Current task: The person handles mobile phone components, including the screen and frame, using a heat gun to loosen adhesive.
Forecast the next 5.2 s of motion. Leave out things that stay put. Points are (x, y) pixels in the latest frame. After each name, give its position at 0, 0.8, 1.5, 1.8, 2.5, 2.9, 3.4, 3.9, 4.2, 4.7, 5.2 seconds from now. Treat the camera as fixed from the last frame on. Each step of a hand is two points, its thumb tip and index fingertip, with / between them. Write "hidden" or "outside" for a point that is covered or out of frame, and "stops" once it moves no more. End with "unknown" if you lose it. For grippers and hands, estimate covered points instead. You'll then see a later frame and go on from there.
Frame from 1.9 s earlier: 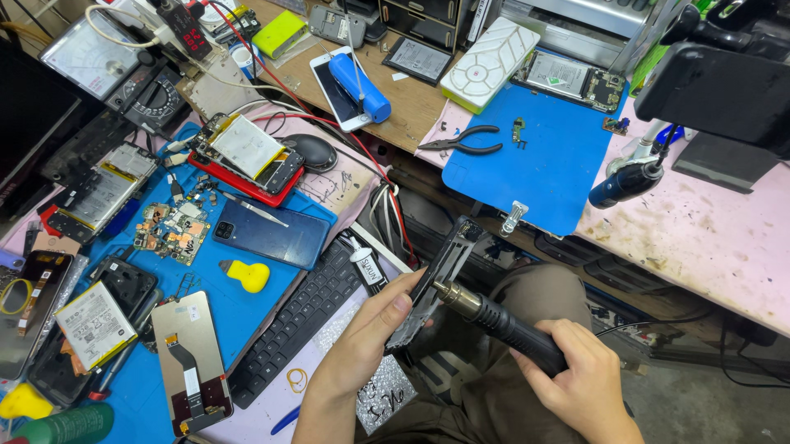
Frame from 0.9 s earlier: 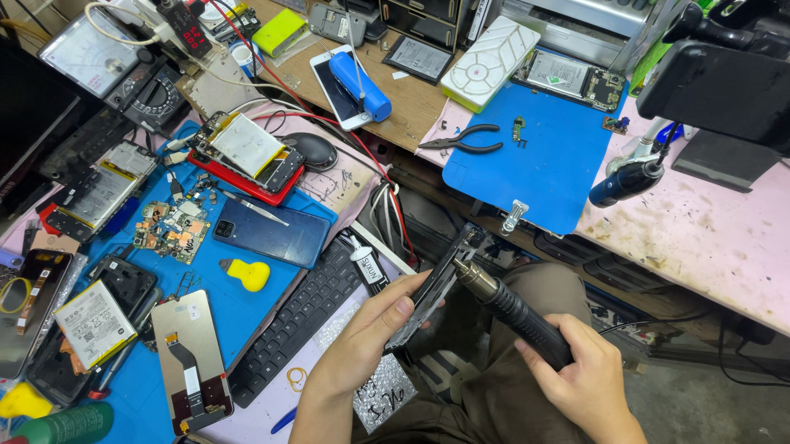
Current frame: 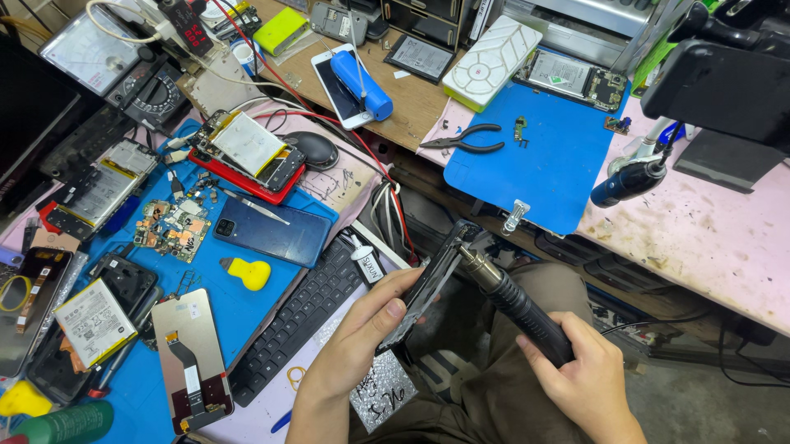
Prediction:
black and silver phone frame: (430, 284) (434, 281) (442, 277) (442, 271) (443, 273) (442, 270) (436, 264) (431, 264) (429, 267) stops
left hand: (401, 304)/(425, 278) (399, 289)/(436, 275) (425, 323)/(436, 269) (438, 340)/(433, 265) (452, 358)/(437, 260) (456, 345)/(436, 257) (448, 327)/(432, 254) (445, 326)/(426, 254) (436, 328)/(423, 255) (432, 332)/(426, 260) (433, 333)/(428, 261)

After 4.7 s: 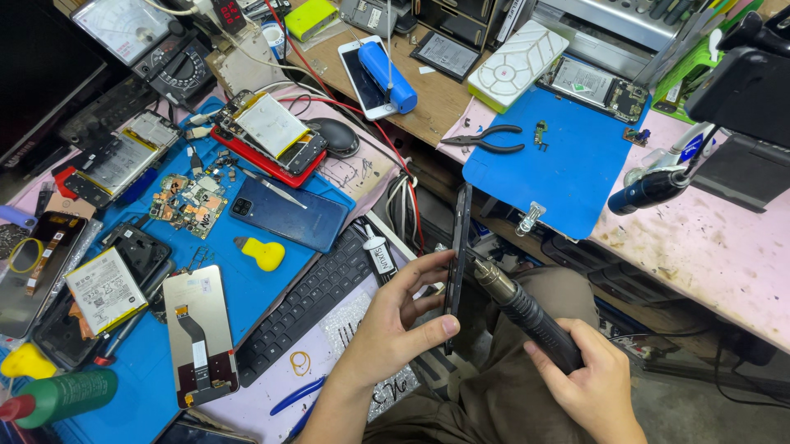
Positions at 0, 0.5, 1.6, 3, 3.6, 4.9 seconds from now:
left hand: (455, 325)/(450, 255) (456, 325)/(452, 256) (447, 315)/(450, 248) (447, 321)/(386, 226) (445, 325)/(388, 227) (444, 322)/(398, 223)

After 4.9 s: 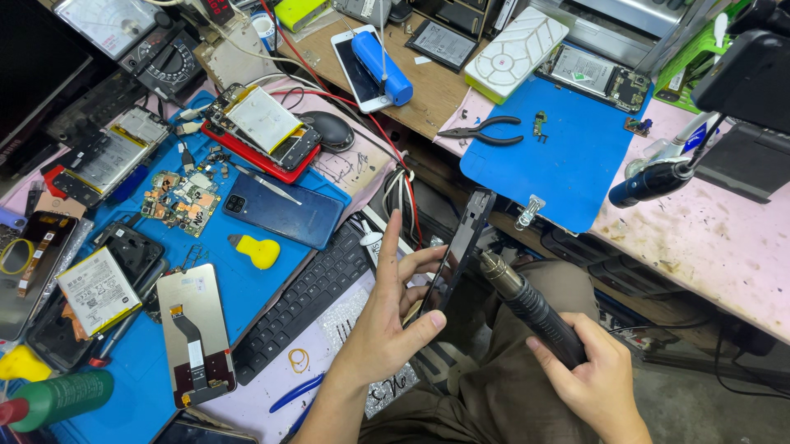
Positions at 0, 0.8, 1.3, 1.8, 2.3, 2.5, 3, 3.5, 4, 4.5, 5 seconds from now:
black and silver phone frame: (456, 265) (453, 264) (455, 259) (447, 248) (443, 241) (443, 239) (442, 240) (433, 238) (389, 240) (385, 237) (407, 223)
left hand: (441, 316)/(392, 216) (429, 319)/(398, 220) (442, 323)/(395, 218) (452, 314)/(393, 213) (448, 304)/(390, 211) (448, 302)/(390, 209) (446, 302)/(395, 210) (403, 280)/(421, 227) (375, 265)/(384, 219) (374, 261)/(394, 223) (375, 252)/(386, 216)

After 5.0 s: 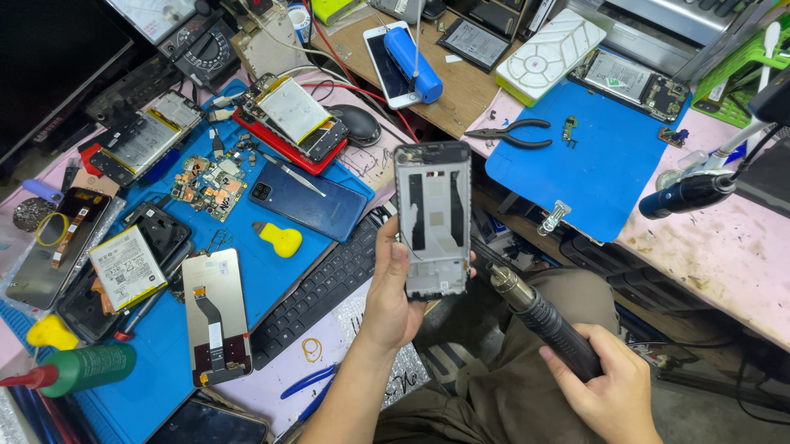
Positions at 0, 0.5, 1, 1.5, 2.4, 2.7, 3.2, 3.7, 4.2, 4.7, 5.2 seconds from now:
black and silver phone frame: (434, 220) (446, 229) (455, 236) (472, 241) (474, 244) (476, 247) (464, 242) (441, 232) (452, 234) (459, 245) (467, 257)
black heat gun with metal nozzle: (544, 321) (541, 316) (541, 316) (543, 313) (547, 314) (548, 316) (529, 329) (528, 329) (531, 324) (534, 319) (539, 310)
left hand: (401, 246)/(413, 211) (411, 252)/(429, 206) (416, 263)/(430, 207) (464, 300)/(421, 215) (469, 298)/(420, 222) (467, 299)/(429, 226) (438, 274)/(446, 230) (447, 262)/(427, 207) (397, 232)/(439, 213) (398, 238)/(443, 218) (406, 250)/(447, 230)

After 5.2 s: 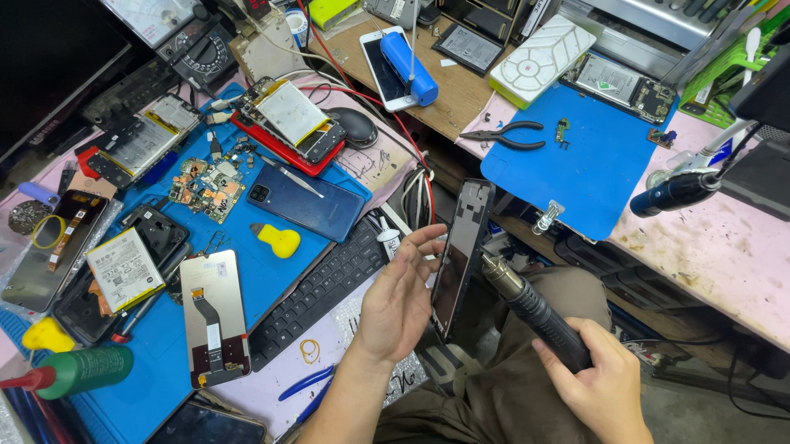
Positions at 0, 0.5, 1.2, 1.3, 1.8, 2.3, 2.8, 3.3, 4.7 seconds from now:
black and silver phone frame: (463, 257) (463, 265) (463, 267) (464, 267) (466, 274) (469, 281) (469, 283) (467, 283) outside
left hand: (402, 249)/(442, 230) (405, 254)/(446, 238) (409, 257)/(445, 240) (410, 258)/(446, 240) (417, 265)/(451, 244) (420, 270)/(458, 253) (433, 289)/(459, 252) (435, 291)/(459, 251) (459, 72)/outside
right hand: (540, 345)/(558, 327) (541, 343)/(559, 327) (540, 341)/(559, 327) (540, 341)/(559, 327) (541, 340)/(561, 326) (543, 340)/(563, 327) (543, 344)/(562, 329) (540, 352)/(558, 334) (712, 312)/(718, 316)

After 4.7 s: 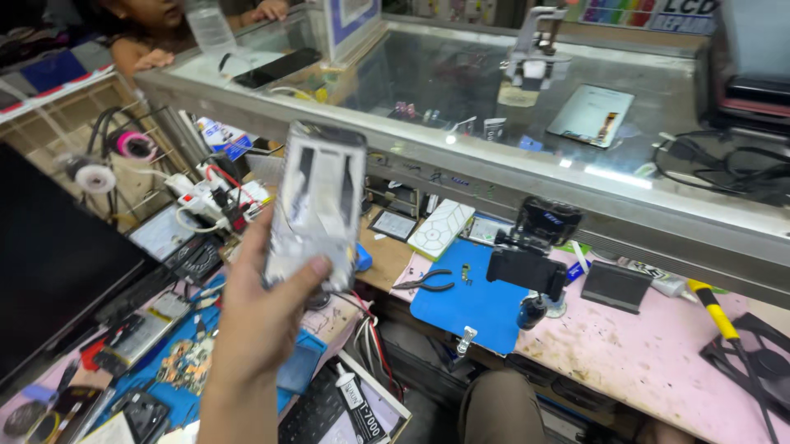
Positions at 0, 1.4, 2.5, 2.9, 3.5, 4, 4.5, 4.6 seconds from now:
black and silver phone frame: (315, 207) (409, 114) (446, 100) (431, 79) (419, 81) (408, 92) (420, 92) (421, 111)
metal screw clamp with block: (532, 59) (532, 59) (522, 29) (492, 14) (464, 48) (448, 55) (464, 30) (466, 42)
left hand: (323, 265)/(296, 205) (481, 134)/(446, 96) (408, 112)/(400, 82) (401, 108)/(393, 51) (394, 110)/(379, 46) (394, 111)/(383, 42) (394, 122)/(387, 52) (389, 131)/(389, 71)
right hand: (633, 382)/(646, 385) (551, 424)/(532, 385) (508, 61)/(540, 55) (485, 59)/(510, 37) (454, 98)/(483, 75) (447, 98)/(477, 43) (457, 78)/(488, 31) (456, 85)/(487, 40)

